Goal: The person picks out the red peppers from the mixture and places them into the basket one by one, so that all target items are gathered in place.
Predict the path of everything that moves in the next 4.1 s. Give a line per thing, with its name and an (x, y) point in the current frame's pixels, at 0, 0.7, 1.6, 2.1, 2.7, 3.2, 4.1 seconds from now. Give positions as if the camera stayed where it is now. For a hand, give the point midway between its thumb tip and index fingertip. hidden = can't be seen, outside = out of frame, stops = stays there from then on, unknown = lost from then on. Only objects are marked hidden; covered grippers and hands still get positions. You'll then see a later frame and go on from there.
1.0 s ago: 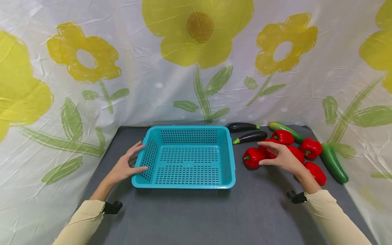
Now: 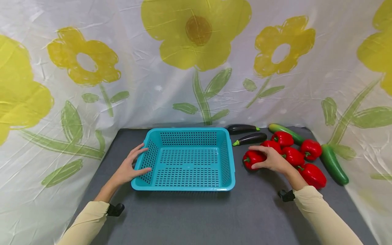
red bell pepper: (254, 160) (254, 160) (250, 155) (251, 150) (248, 142) (238, 137) (212, 133)
right hand: (244, 156) (244, 157) (244, 151) (246, 146) (244, 135) (235, 133) (211, 127)

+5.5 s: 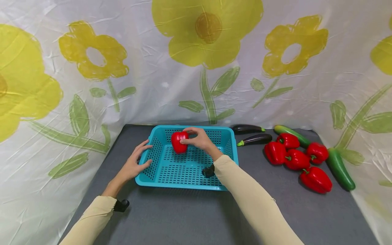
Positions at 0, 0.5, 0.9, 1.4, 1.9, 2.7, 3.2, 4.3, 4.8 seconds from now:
red bell pepper: (179, 142) (176, 147) stops
right hand: (178, 136) (174, 141) (173, 143) (173, 142) (177, 138) (188, 134) (200, 133) (239, 133) (267, 140)

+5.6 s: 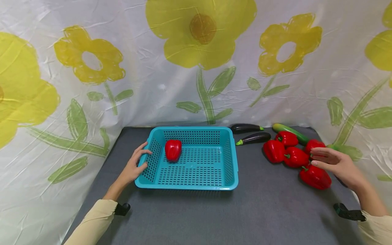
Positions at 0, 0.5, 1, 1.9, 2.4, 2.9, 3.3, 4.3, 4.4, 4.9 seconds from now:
red bell pepper: (315, 177) (315, 177) (315, 176) (319, 170) (311, 163) (296, 154) (283, 146) (254, 132) (252, 130) (241, 128)
right hand: (306, 156) (307, 166) (305, 169) (313, 162) (308, 158) (295, 146) (282, 139) (252, 129) (251, 127) (242, 124)

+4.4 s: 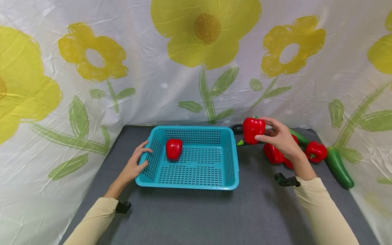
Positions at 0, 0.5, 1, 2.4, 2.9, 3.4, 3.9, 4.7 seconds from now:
red bell pepper: (254, 131) (243, 129) (231, 130) (200, 135) (194, 141) (192, 144) (191, 148) (191, 149)
right hand: (252, 127) (244, 125) (231, 125) (201, 130) (193, 135) (190, 139) (190, 143) (189, 144)

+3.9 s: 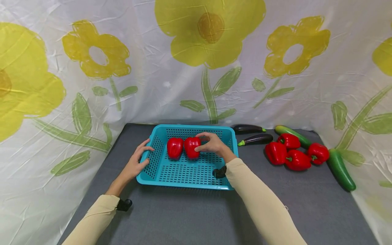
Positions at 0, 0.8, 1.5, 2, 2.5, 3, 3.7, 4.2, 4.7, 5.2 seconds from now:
right hand: (191, 142) (191, 143) (197, 138) (203, 135) (213, 133) (228, 133) (252, 136) (269, 141) (288, 146) (303, 152)

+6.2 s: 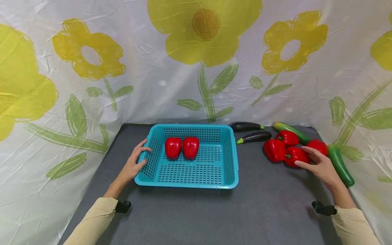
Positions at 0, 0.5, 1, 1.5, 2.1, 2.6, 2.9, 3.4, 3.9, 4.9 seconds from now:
red bell pepper: (296, 157) (296, 157) (296, 157) (295, 156) (296, 153) (296, 151) (291, 151) (285, 148) (277, 143) (257, 135)
right hand: (293, 153) (289, 153) (289, 153) (291, 151) (294, 149) (292, 146) (287, 147) (280, 146) (275, 141) (255, 131)

